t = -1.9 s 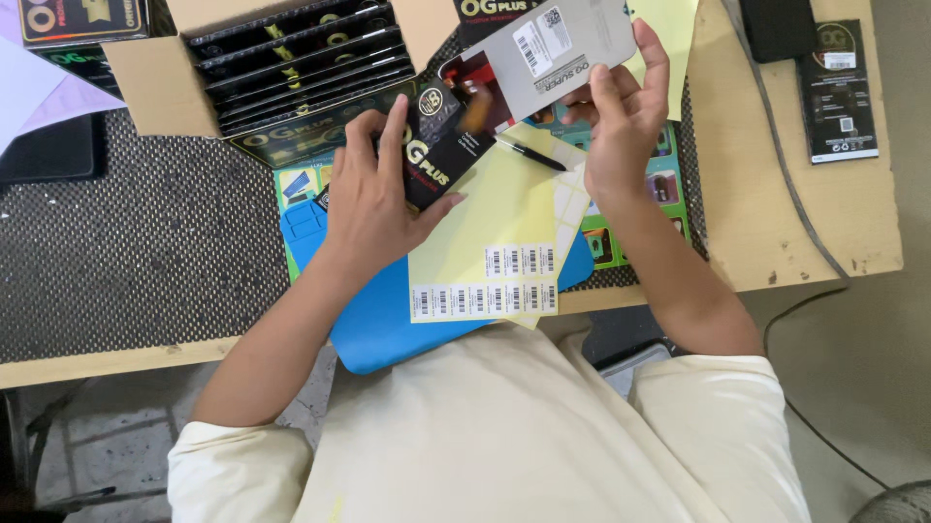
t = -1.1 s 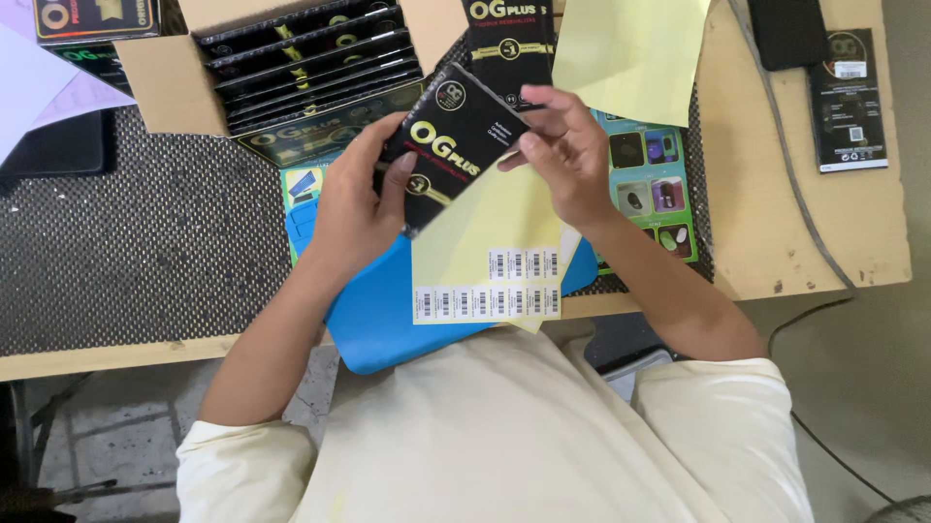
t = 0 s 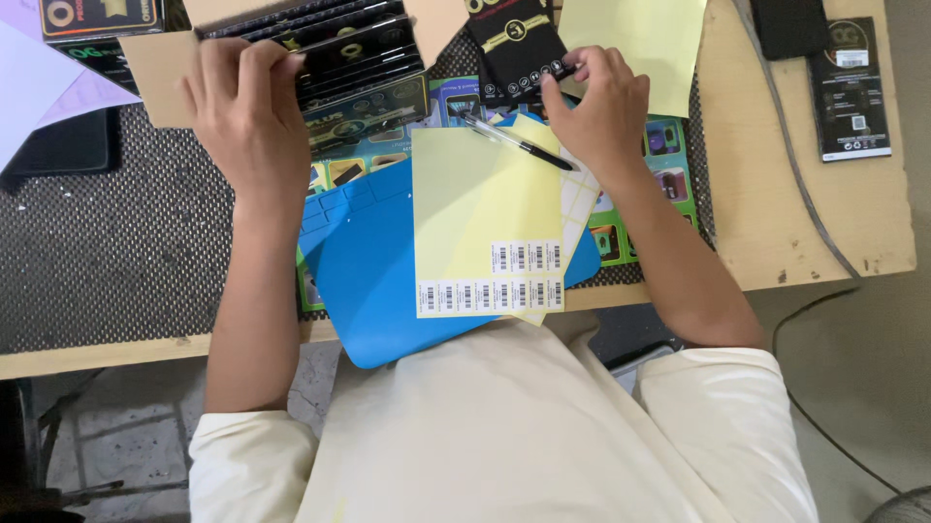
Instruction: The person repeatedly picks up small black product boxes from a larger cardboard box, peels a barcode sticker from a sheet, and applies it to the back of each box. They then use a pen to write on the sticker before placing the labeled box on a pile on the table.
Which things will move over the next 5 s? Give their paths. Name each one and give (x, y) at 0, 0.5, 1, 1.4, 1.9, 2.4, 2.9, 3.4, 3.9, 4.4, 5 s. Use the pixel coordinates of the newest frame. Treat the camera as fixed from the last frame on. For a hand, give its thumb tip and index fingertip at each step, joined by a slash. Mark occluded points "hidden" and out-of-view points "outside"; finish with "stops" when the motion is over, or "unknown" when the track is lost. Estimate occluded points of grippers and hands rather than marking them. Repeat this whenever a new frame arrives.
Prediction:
black OG Plus product box: (323, 44) (326, 42) (318, 62) stops
black OG Plus product box: (516, 30) (529, 31) (592, 18) (389, 168) (415, 172) (411, 158) (404, 165) stops
phone screen with silver back: hidden hidden hidden hidden hidden (538, 87) (520, 168) (467, 126) (503, 97) stops
left hand: (291, 48)/(282, 60) (356, 101)/(311, 41) (369, 145)/(318, 47) (427, 238)/(317, 116) (453, 190)/(477, 161) (458, 185)/(434, 121) (473, 207)/(471, 137) (445, 174)/(454, 133) (485, 227)/(494, 188) (482, 215)/(496, 219) (472, 210)/(503, 227)
right hand: (548, 77)/(567, 65) (529, 88)/(575, 40) (592, 70)/(637, 54) (454, 232)/(455, 229) (501, 183)/(493, 156) (611, 70)/(596, 99) (575, 104)/(566, 133) (491, 186)/(486, 176) (514, 174)/(511, 162) (519, 163)/(510, 146) (528, 164)/(515, 136)

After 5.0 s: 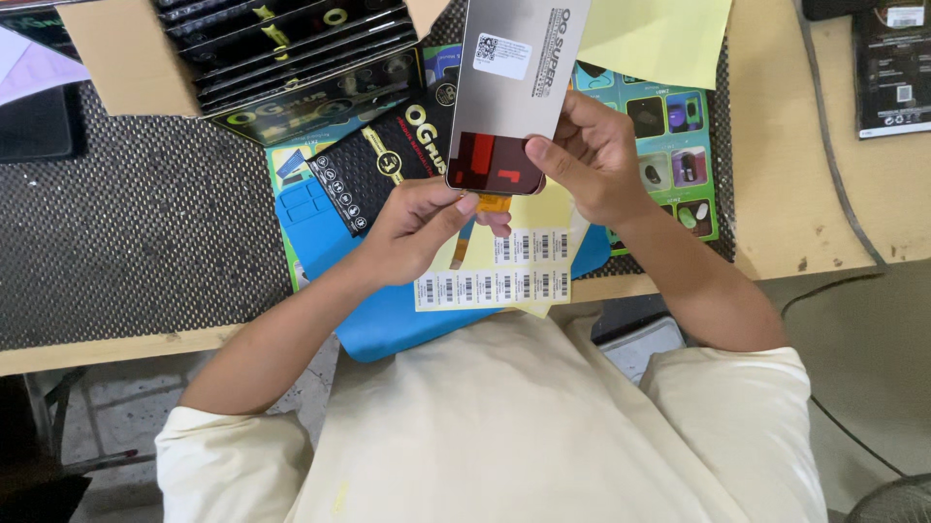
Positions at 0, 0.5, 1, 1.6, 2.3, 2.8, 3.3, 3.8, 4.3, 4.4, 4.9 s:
phone screen with silver back: (514, 70) (505, 75) (499, 73) (580, 39) (579, 52) (553, 75) (547, 75) (514, 90) (464, 189) (466, 180) (468, 120)
left hand: (471, 201)/(506, 217) (479, 208)/(502, 223) (490, 200)/(483, 207) (486, 207)/(498, 163) (486, 276)/(500, 252) (482, 293)/(492, 265) (478, 295)/(486, 266) (491, 206)/(504, 234) (480, 258)/(476, 235) (478, 242)/(474, 219) (398, 172)/(413, 162)
right hand: (535, 146)/(520, 111) (527, 146)/(513, 120) (515, 147)/(499, 109) (600, 82)/(592, 43) (602, 72)/(594, 46) (586, 89)/(575, 63) (571, 94)/(563, 69) (534, 162)/(522, 120) (496, 204)/(475, 227) (499, 196)/(478, 220) (500, 163)/(510, 102)

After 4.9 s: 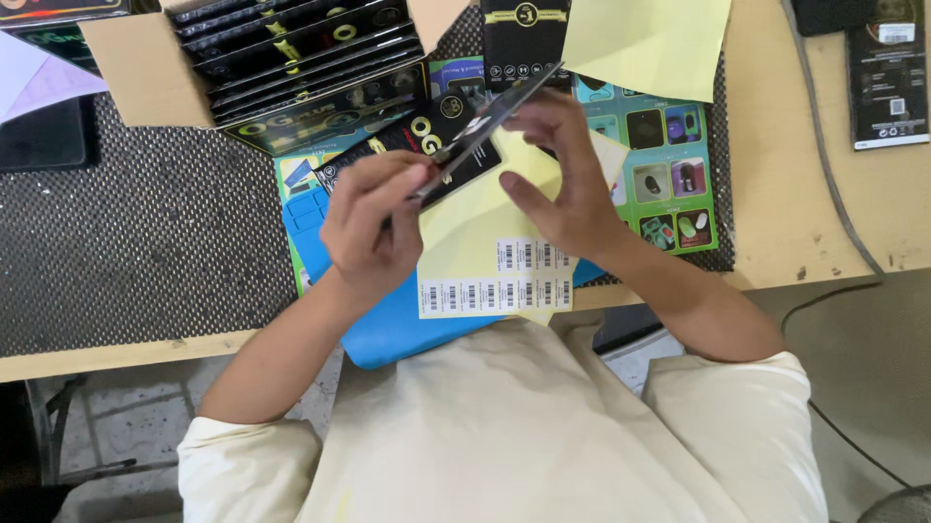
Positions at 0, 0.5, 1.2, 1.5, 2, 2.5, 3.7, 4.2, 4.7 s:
phone screen with silver back: (473, 134) (447, 95) (493, 102) (448, 65) (411, 62) (456, 68) (489, 147) (495, 172) (500, 161)
clear printed protective film: hidden (447, 95) (493, 106) (443, 136) (495, 165) (484, 192) (515, 140) (502, 143) (508, 145)
left hand: (404, 184)/(420, 174) (376, 146)/(359, 151) (456, 183)/(464, 166) (415, 156)/(405, 133) (401, 178)/(367, 136) (396, 182)/(348, 92) (454, 201)/(462, 130) (404, 145)/(450, 125) (411, 153)/(433, 195)
right hand: (504, 175)/(513, 116) (578, 95)/(577, 76) (562, 93)/(565, 99) (501, 194)/(498, 195) (603, 120)/(609, 113) (588, 168)/(591, 170) (614, 99)/(625, 111) (611, 91)/(618, 106) (623, 94)/(626, 107)

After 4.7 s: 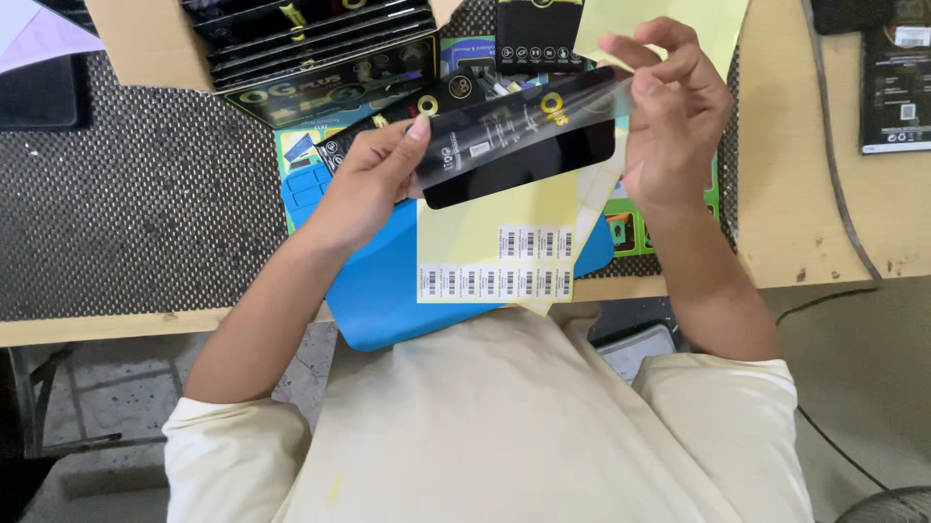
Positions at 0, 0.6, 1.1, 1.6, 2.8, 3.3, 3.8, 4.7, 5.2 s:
phone screen with silver back: (512, 139) (504, 101) (505, 80) (503, 82) (555, 161) (455, 101) (436, 98) (461, 99) (474, 115)
white barcode sticker: (508, 243) (508, 243) (508, 243) (508, 243) (508, 243) (508, 243) (508, 243) (510, 242) (521, 205)
clear printed protective film: (521, 123) (529, 98) (505, 80) (503, 82) hidden hidden hidden hidden hidden
left hand: (422, 126)/(442, 172) (415, 118)/(439, 157) (417, 123)/(469, 131) (425, 140)/(458, 117) (476, 186)/(522, 173) (427, 147)/(444, 107) (414, 138)/(422, 104) (440, 144)/(450, 116) (446, 157)/(461, 129)
right hand: (641, 77)/(643, 90) (645, 55)/(641, 73) (506, 181)/(482, 140) (500, 165)/(474, 123) (600, 132)/(605, 109) (521, 200)/(517, 191) (511, 243)/(501, 231) (525, 245)/(504, 220) (525, 209)/(533, 195)

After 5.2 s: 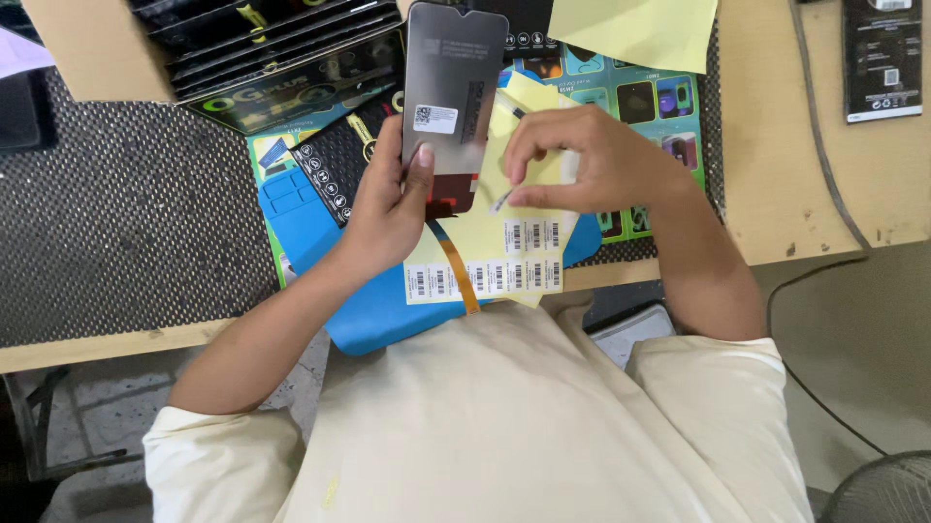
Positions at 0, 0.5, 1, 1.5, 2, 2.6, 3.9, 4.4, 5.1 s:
phone screen with silver back: (448, 110) (486, 134) (455, 168) (429, 154) (444, 160) (457, 155) stops
clear pen with black grip: (512, 108) (515, 112) (517, 116) (519, 119) (615, 99) (548, 153) (543, 143) (539, 145) (522, 76)
white barcode sticker: (500, 202) (477, 129) (441, 163) (419, 140) (428, 152) (445, 157) (445, 154) (443, 153) (445, 140)
left hand: (423, 156)/(436, 126) (477, 191)/(476, 154) (460, 169)/(450, 144) (394, 131)/(415, 90) (451, 165)/(425, 109) (482, 184)/(473, 149) (482, 178)/(475, 157) (481, 178)/(479, 162) (464, 173)/(448, 121)
right hand: (507, 204)/(514, 189) (490, 128)/(503, 125) (471, 156)/(496, 101) (539, 141)/(537, 94) (544, 102)/(576, 105) (467, 146)/(494, 153) (476, 124)/(501, 147) (476, 121)/(500, 145) (507, 99)/(542, 74)

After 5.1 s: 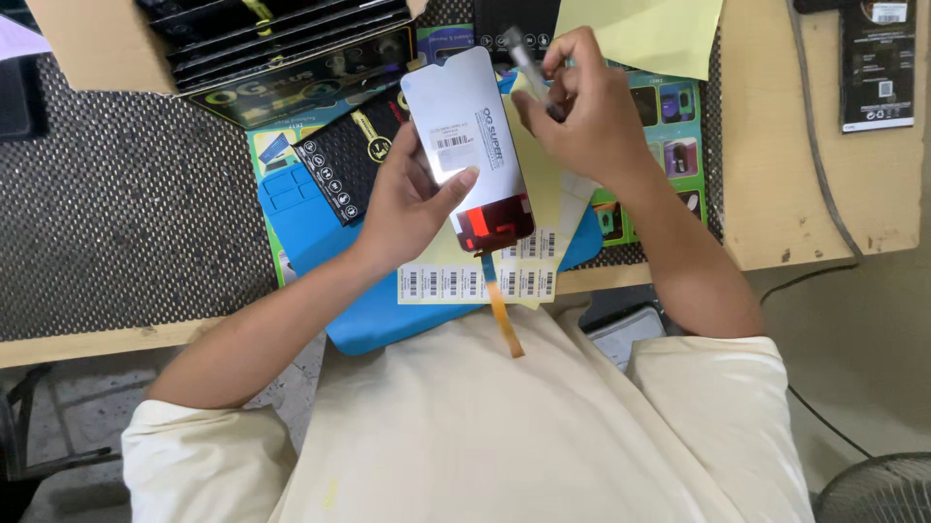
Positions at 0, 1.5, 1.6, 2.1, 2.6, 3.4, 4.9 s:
black OG Plus product box: (361, 153) (439, 153) (434, 151) (419, 137) (404, 176) outside hidden
phone screen with silver back: (467, 150) (560, 14) (551, 20) hidden hidden hidden hidden
black OG Plus product box: (514, 22) (514, 22) (514, 22) (514, 22) (514, 22) outside outside
clear pen with black grip: (534, 76) (541, 122) stops
white barcode sticker: (452, 138) outside outside hidden hidden hidden hidden
left hand: (470, 172)/(454, 119) (485, 176)/(417, 67) (481, 167)/(404, 61) (472, 169)/(422, 65) (346, 176)/(338, 145) (298, 17)/outside (377, 56)/outside
right hand: (514, 98)/(550, 75) (646, 17)/outside (634, 27)/outside (488, 137)/(486, 89) (550, 59)/(541, 39) (502, 55)/outside (593, 23)/outside

